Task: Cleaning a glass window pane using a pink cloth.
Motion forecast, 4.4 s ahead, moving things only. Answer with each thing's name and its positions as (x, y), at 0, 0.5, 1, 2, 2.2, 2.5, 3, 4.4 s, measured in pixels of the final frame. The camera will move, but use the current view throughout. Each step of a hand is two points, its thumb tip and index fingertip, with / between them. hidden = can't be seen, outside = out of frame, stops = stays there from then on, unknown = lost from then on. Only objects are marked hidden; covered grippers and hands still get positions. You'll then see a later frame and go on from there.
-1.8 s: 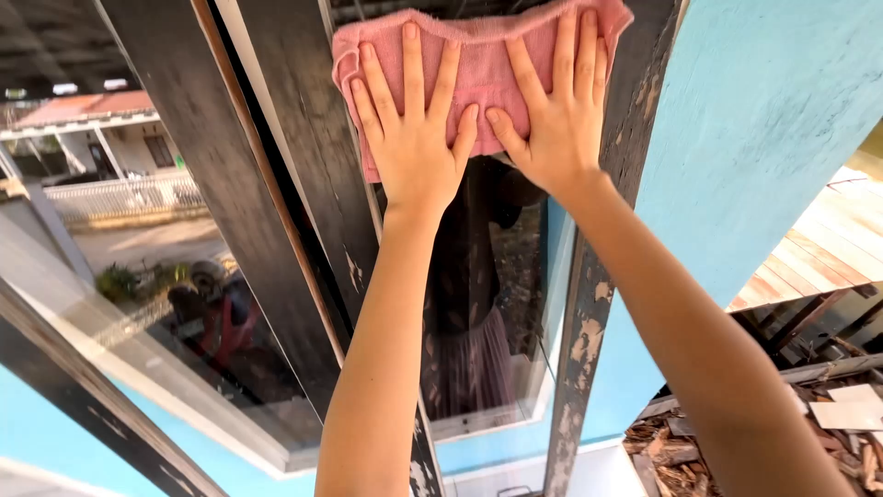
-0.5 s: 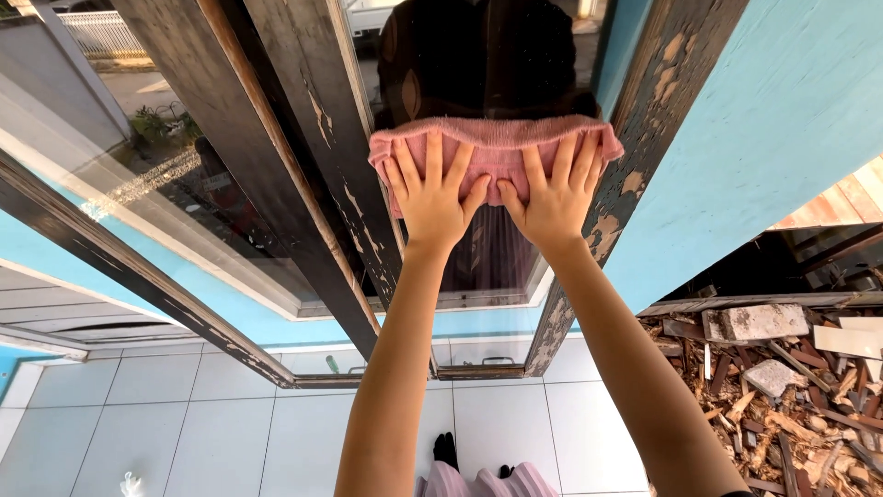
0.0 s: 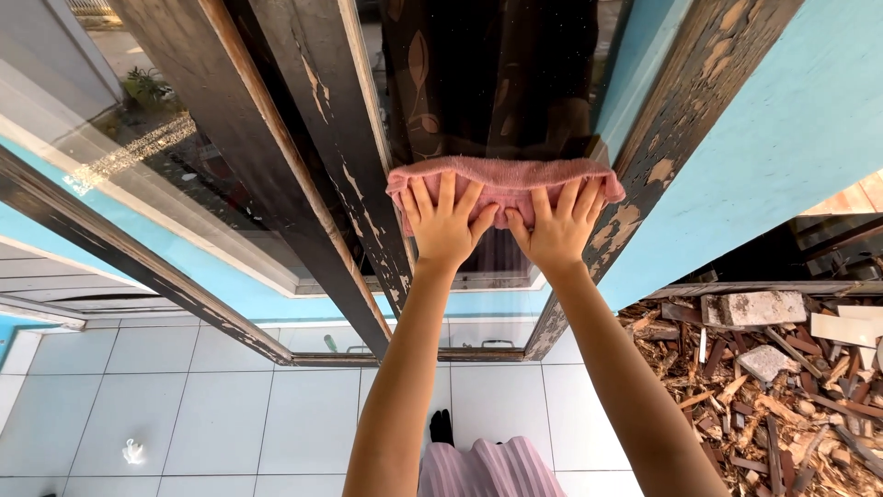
pink cloth: (502, 189) (497, 222) (494, 235) (495, 263) (498, 269) (520, 236) outside hidden
left hand: (495, 204)/(479, 173) (491, 233)/(475, 207) (487, 247)/(471, 227) (464, 273)/(452, 253) (471, 276)/(460, 266) (473, 242)/(468, 231) outside unknown
right hand: (508, 208)/(536, 172) (502, 239)/(528, 208) (499, 252)/(522, 223) (528, 267)/(542, 253) (537, 265)/(539, 257) (578, 225)/(585, 219) outside unknown

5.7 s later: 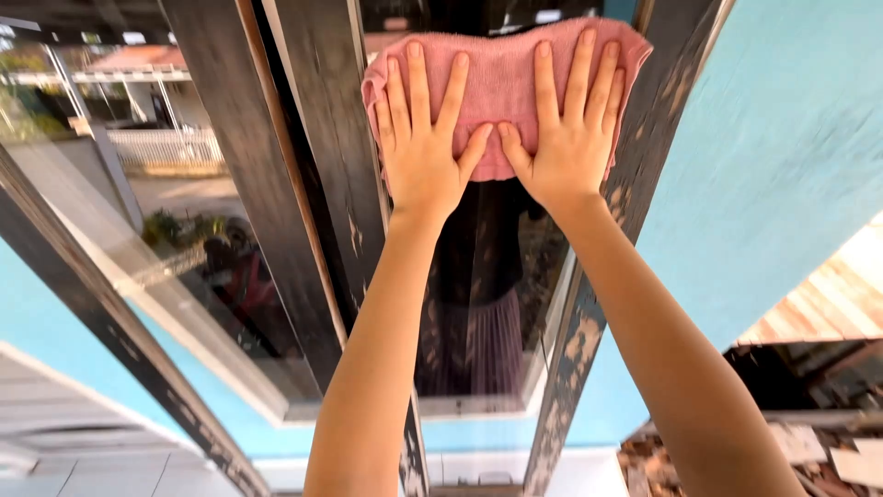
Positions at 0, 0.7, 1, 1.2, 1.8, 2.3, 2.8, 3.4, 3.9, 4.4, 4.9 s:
pink cloth: (502, 99) (498, 212) (497, 250) (497, 272) (491, 320) (491, 348) (489, 365) (490, 377) (511, 275) (505, 13) outside
left hand: (490, 122)/(461, 57) (487, 227)/(462, 186) (486, 266)/(464, 230) (486, 286)/(466, 252) (481, 333)/(462, 305) (480, 358)/(462, 333) (477, 375)/(462, 350) (479, 394)/(461, 364) (494, 291)/(476, 253) (484, 45)/outside outside
right hand: (499, 119)/(546, 46) (497, 226)/(536, 181) (495, 265)/(531, 227) (496, 284)/(530, 250) (491, 333)/(522, 302) (490, 360)/(519, 331) (490, 378)/(517, 349) (494, 398)/(520, 365) (518, 297)/(560, 257) (524, 50)/outside outside

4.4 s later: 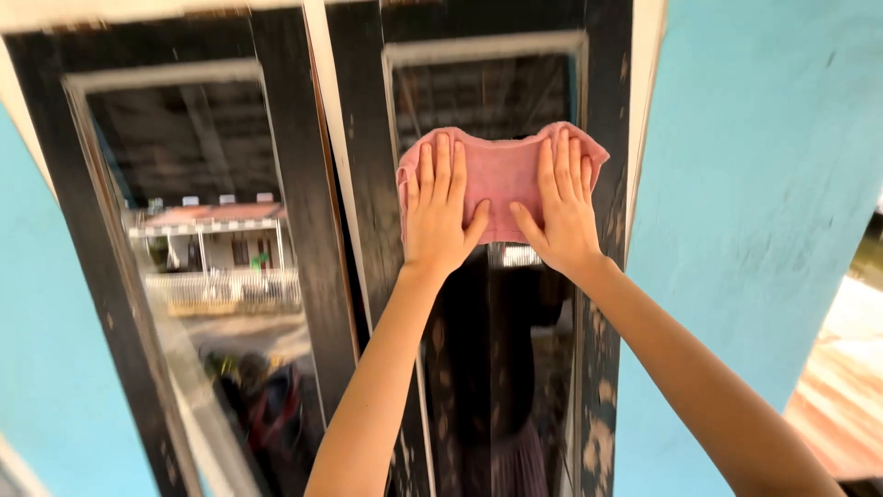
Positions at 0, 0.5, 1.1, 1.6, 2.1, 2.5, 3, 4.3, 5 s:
pink cloth: (499, 185) (490, 145) (493, 143) (493, 151) (496, 190) (501, 230) (505, 291) (511, 457) outside
left hand: (487, 202)/(455, 143) (477, 159)/(448, 101) (487, 159)/(457, 97) (486, 166)/(469, 114) (494, 204)/(475, 156) (498, 247)/(478, 202) (502, 308)/(482, 270) (504, 470)/(487, 439) outside
right hand: (513, 204)/(550, 142) (503, 161)/(528, 101) (493, 157)/(525, 94) (495, 164)/(520, 104) (497, 206)/(523, 149) (501, 248)/(531, 196) (508, 312)/(537, 264) (512, 473)/(540, 435) outside/(542, 495)

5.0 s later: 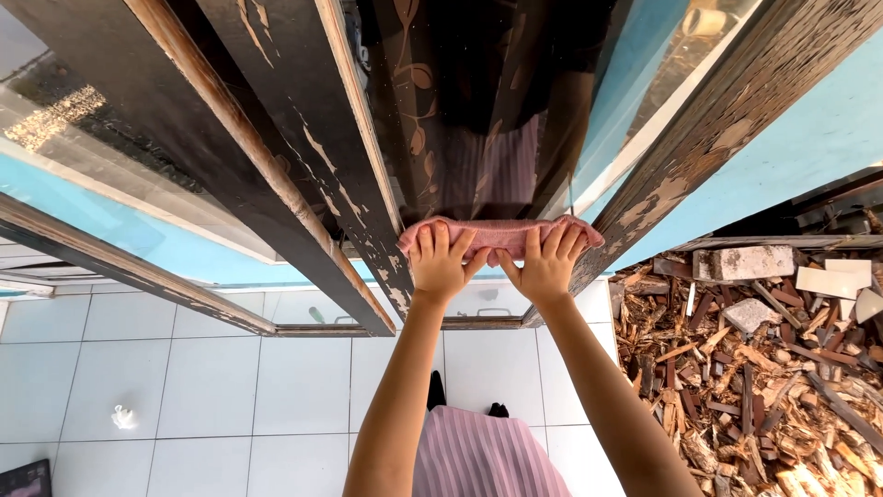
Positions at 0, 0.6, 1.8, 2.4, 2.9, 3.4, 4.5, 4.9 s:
pink cloth: (499, 237) (507, 256) (502, 329) (524, 352) (562, 336) (550, 317) (665, 189) outside
left hand: (487, 250)/(470, 222) (494, 280)/(478, 250) (493, 294)/(455, 309) (503, 340)/(501, 316) (487, 323)/(506, 314) (511, 286)/(490, 224) (342, 164)/(251, 101) (336, 122)/(300, 81)
right hand: (499, 251)/(537, 222) (521, 287)/(549, 249) (537, 358)/(538, 351) (564, 335)/(573, 298) (639, 281)/(648, 258) (663, 266)/(673, 242) (736, 198)/(730, 132) outside

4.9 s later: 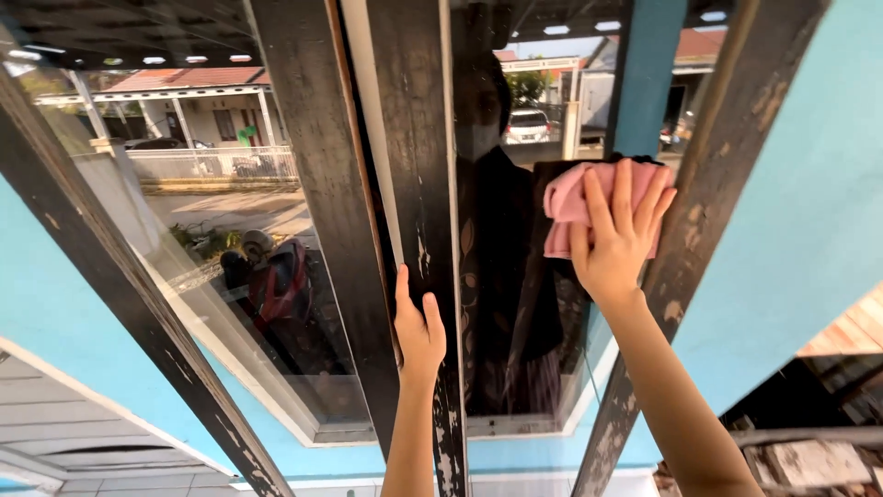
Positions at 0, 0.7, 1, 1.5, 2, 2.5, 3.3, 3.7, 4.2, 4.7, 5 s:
pink cloth: (602, 208) (556, 302) (580, 99) (507, 340) (600, 143) (550, 267) (607, 278) (602, 250) (625, 149) (529, 324) (549, 177)
left hand: (427, 293)/(403, 270) (433, 296)/(409, 273) (430, 297)/(407, 273) (430, 297)/(406, 273) (429, 294)/(401, 270) (448, 249)/(412, 214) (469, 233)/(435, 194) (469, 235)/(437, 195) (462, 237)/(438, 196) (449, 238)/(433, 200) (449, 238)/(434, 201)
right hand: (575, 217)/(584, 175) (565, 306)/(546, 281) (567, 128)/(569, 91) (524, 350)/(483, 339) (594, 159)/(592, 109) (562, 275)/(550, 246) (591, 289)/(600, 258) (557, 284)/(570, 237) (578, 168)/(605, 99) (531, 354)/(492, 339) (535, 226)/(510, 157)

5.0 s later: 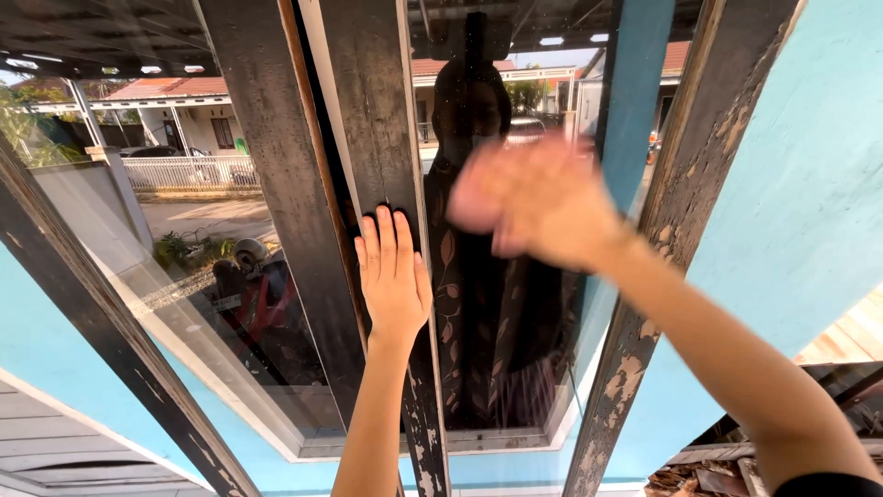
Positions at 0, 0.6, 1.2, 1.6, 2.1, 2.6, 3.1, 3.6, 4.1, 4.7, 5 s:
pink cloth: (513, 191) (546, 320) (601, 232) (591, 270) (492, 189) (476, 288) (501, 240) (530, 219) (545, 293) (615, 141) (584, 269)
left hand: (413, 252)/(396, 215) (414, 250)/(396, 211) (415, 254)/(398, 215) (420, 258)/(399, 219) (410, 266)/(395, 231) (408, 266)/(396, 230) (413, 268)/(399, 233) (434, 270)/(402, 233) stops
right hand: (501, 240)/(473, 170) (521, 338)/(520, 307) (574, 250)/(583, 206) (567, 285)/(582, 243) (467, 217)/(453, 178) (474, 321)/(442, 295) (485, 271)/(469, 235) (502, 248)/(471, 228) (521, 314)/(515, 279) (594, 160)/(588, 106) (565, 287)/(564, 248)

